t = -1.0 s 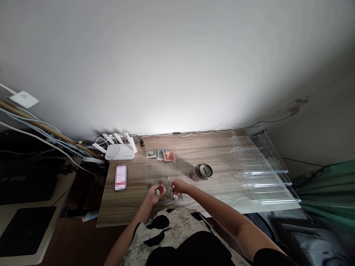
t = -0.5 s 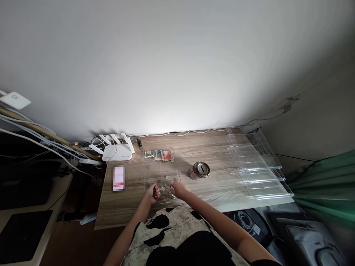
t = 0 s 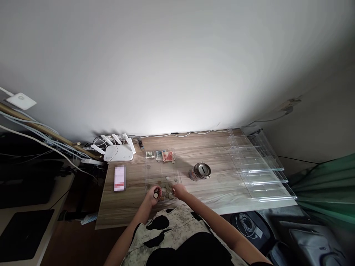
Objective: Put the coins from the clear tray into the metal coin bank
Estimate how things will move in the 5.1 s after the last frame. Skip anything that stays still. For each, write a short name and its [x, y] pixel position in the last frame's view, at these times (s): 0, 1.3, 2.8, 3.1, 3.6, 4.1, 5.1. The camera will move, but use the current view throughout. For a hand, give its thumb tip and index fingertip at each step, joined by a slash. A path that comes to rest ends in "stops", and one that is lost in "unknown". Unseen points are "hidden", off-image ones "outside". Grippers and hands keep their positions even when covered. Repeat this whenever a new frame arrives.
handful of coins: [156, 195] [163, 195] [163, 194] [163, 196] [164, 196] [166, 197] [163, 196]
left hand: [160, 186]/[159, 188] [166, 188]/[163, 191] [168, 187]/[168, 187] [169, 189]/[166, 190] [169, 188]/[166, 192] [171, 188]/[171, 193] [170, 188]/[168, 191]
right hand: [175, 193]/[173, 193] [206, 171]/[204, 171] [207, 172]/[204, 171] [207, 170]/[204, 170] [197, 173]/[194, 171] [179, 181]/[178, 181] [177, 184]/[174, 182]

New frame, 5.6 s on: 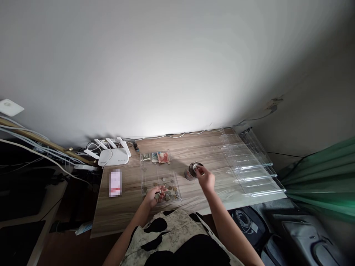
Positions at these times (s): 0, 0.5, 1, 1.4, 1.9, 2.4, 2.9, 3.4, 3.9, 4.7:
small coin: hidden hidden hidden [167, 190] [201, 169] hidden hidden hidden hidden hidden
small coin: hidden hidden hidden hidden hidden hidden hidden hidden [166, 190] [198, 167]
left hand: [163, 189]/[164, 187] [165, 191]/[164, 191] [166, 191]/[166, 195] [167, 190]/[168, 195] [163, 192]/[165, 188] [166, 190]/[166, 192] [165, 189]/[166, 188] [162, 188]/[163, 187] [165, 190]/[166, 191] [162, 189]/[164, 190]
right hand: [196, 169]/[195, 167] [199, 169]/[197, 169] [168, 188]/[166, 187] [169, 191]/[166, 190] [202, 169]/[200, 169] [171, 184]/[169, 184] [194, 170]/[192, 168] [192, 170]/[189, 167] [168, 191]/[165, 192] [200, 168]/[198, 168]

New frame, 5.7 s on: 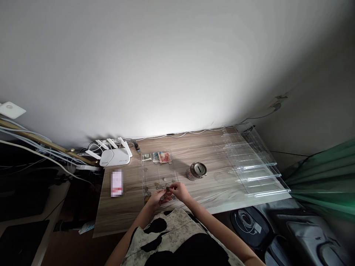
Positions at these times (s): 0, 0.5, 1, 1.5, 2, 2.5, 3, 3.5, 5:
small coin: [168, 188] [201, 170] hidden hidden hidden hidden hidden hidden hidden
small coin: hidden hidden hidden [176, 177] [200, 169] hidden hidden hidden hidden
small coin: hidden hidden hidden hidden hidden [164, 187] [200, 168] hidden hidden
left hand: [167, 189]/[169, 191] [165, 192]/[168, 187] [166, 189]/[166, 191] [164, 191]/[166, 188] [166, 188]/[164, 191] [165, 185]/[163, 191] [165, 187]/[164, 184] [163, 184]/[163, 190] [163, 186]/[162, 185]
right hand: [169, 189]/[168, 191] [203, 170]/[202, 171] [183, 175]/[181, 175] [177, 178]/[175, 177] [201, 169]/[199, 169] [165, 188]/[162, 189] [201, 169]/[199, 169] [197, 171]/[194, 167] [202, 170]/[200, 169]

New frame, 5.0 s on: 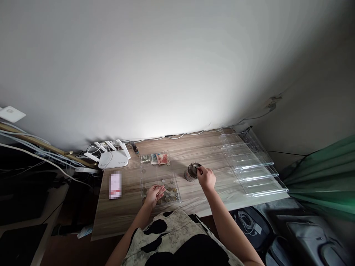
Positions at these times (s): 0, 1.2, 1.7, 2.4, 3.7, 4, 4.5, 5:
folded banknotes: [158, 159] [158, 159] [158, 159] [158, 159] [158, 159] [155, 157] [157, 150] [146, 163]
left hand: [161, 187]/[159, 186] [159, 191]/[159, 185] [156, 187]/[158, 185] [159, 184]/[166, 183] [152, 186]/[153, 185] [149, 189]/[149, 187] [151, 184]/[151, 184] [144, 180]/[143, 177]
right hand: [199, 170]/[197, 170] [188, 172]/[187, 169] [197, 169]/[196, 167] [164, 194]/[164, 198] [161, 171]/[159, 164] [161, 160]/[158, 155] [158, 160]/[154, 154] [153, 174]/[147, 169]

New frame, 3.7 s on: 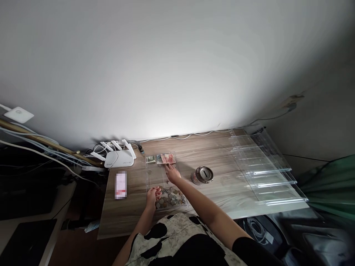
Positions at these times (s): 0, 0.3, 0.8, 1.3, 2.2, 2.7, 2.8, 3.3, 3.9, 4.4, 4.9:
folded banknotes: [163, 159] [160, 158] [163, 151] [151, 165] [151, 159] [153, 159] [153, 160] [154, 158] [154, 164] stops
left hand: [158, 188]/[158, 188] [154, 191]/[155, 190] [156, 186]/[156, 186] [149, 182]/[148, 178] [154, 169]/[157, 164] [150, 165]/[156, 160] [149, 165]/[156, 160] [152, 163]/[159, 157] [161, 194]/[164, 187] [162, 201]/[163, 194] [161, 201]/[162, 193]
right hand: [167, 173]/[164, 165] [167, 162]/[164, 157] [163, 161]/[160, 155] [159, 176]/[152, 171] [165, 172]/[168, 163] [161, 176]/[165, 167] [161, 184]/[163, 174] [148, 185]/[147, 175] [169, 200]/[165, 190] [174, 206]/[171, 191] [173, 203]/[168, 192]

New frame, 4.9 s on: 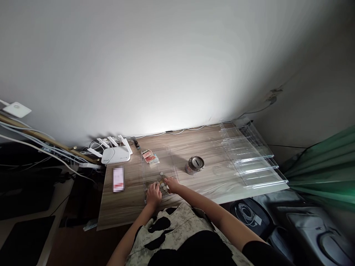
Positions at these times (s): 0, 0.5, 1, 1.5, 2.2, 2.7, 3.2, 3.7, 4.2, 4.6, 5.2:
small coin: hidden hidden hidden hidden hidden [172, 173] [199, 161] hidden hidden hidden hidden
small coin: hidden hidden hidden hidden hidden hidden hidden hidden [162, 183] [197, 160] hidden
left hand: [158, 191]/[159, 184] [154, 191]/[156, 182] [154, 190]/[155, 182] [155, 190]/[156, 183] [157, 183]/[158, 183] [155, 185]/[157, 185] [159, 188]/[160, 186] [160, 185]/[160, 187] [159, 183]/[160, 189] [159, 188]/[160, 187] [161, 185]/[158, 189]
right hand: [170, 192]/[164, 183] [167, 192]/[156, 183] [164, 192]/[159, 187] [165, 192]/[163, 191] [159, 187]/[157, 189] [174, 172]/[173, 172] [199, 163]/[199, 164] [178, 172]/[175, 170] [162, 182]/[162, 184] [197, 162]/[196, 162] [195, 163]/[194, 163]

